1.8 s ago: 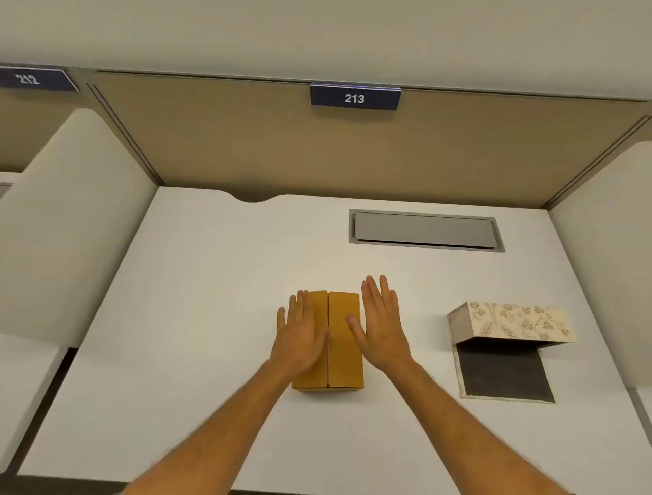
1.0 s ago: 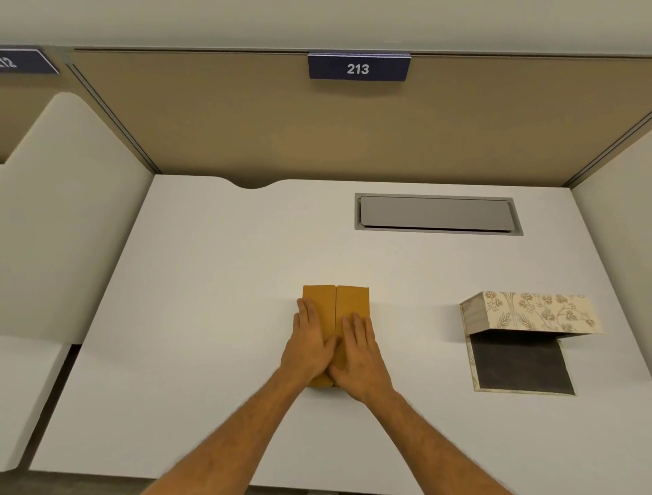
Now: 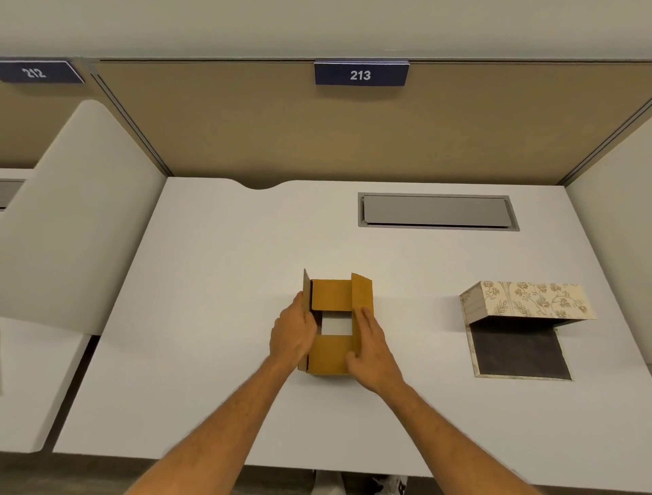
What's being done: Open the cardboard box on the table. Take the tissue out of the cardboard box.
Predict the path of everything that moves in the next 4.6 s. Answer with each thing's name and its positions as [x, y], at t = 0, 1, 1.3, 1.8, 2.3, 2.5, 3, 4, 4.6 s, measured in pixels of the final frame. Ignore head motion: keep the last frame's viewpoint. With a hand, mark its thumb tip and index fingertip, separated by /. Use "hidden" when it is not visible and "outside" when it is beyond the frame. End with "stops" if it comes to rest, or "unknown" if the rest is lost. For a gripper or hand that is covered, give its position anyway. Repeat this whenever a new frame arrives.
white tissue stack: [336, 324] [336, 324] [336, 324] [336, 324] [343, 326] [343, 328] [342, 329] [339, 318] [359, 310]
left hand: [305, 306]/[310, 300] [315, 311]/[324, 278] [318, 286]/[324, 281] [311, 267]/[319, 264] [349, 328]/[329, 300] [348, 337]/[328, 320] [344, 329]/[333, 332] [336, 309]/[328, 311] [356, 295]/[351, 292]
right hand: [351, 351]/[360, 308] [371, 345]/[364, 313] [359, 342]/[355, 337] [365, 375]/[353, 357] [346, 340]/[358, 323] [348, 340]/[358, 335] [347, 338]/[352, 336] [344, 316]/[348, 312] [368, 290]/[366, 287]

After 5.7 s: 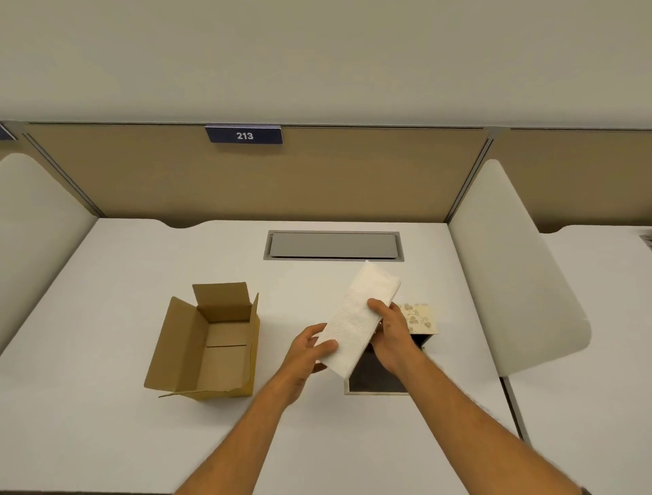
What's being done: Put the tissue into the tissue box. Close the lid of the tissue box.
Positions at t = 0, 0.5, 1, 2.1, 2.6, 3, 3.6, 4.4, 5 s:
white tissue stack: [359, 318] [393, 321] [397, 343] [396, 340] [406, 343] stops
floral tissue box with hinged lid: [399, 342] [399, 342] [399, 342] [399, 342] [399, 342] [388, 340] [391, 350] stops
left hand: [339, 338]/[330, 325] [350, 326]/[345, 319] [359, 348]/[357, 342] [356, 357]/[344, 346] [341, 341]/[331, 335] [345, 320]/[344, 315] [345, 347]/[342, 332] [344, 344]/[347, 337] [345, 351]/[347, 343]
right hand: [364, 303]/[372, 298] [432, 308]/[423, 307] [434, 352]/[426, 354] [424, 365]/[421, 363] [445, 343]/[448, 340] [440, 320]/[438, 320] [441, 351]/[441, 349] [370, 415]/[367, 419] [360, 408]/[356, 403]

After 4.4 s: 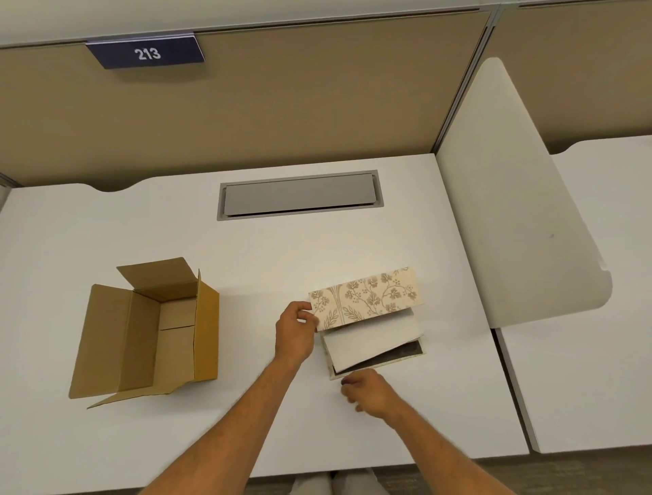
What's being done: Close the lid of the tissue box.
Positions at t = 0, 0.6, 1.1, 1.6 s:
left hand: [310, 317]/[312, 309] [311, 325]/[312, 316] [311, 321]/[313, 313] [311, 345]/[314, 342]
right hand: [345, 390]/[342, 393] [334, 383]/[331, 375] [434, 295]/[435, 286] [430, 331]/[427, 328]

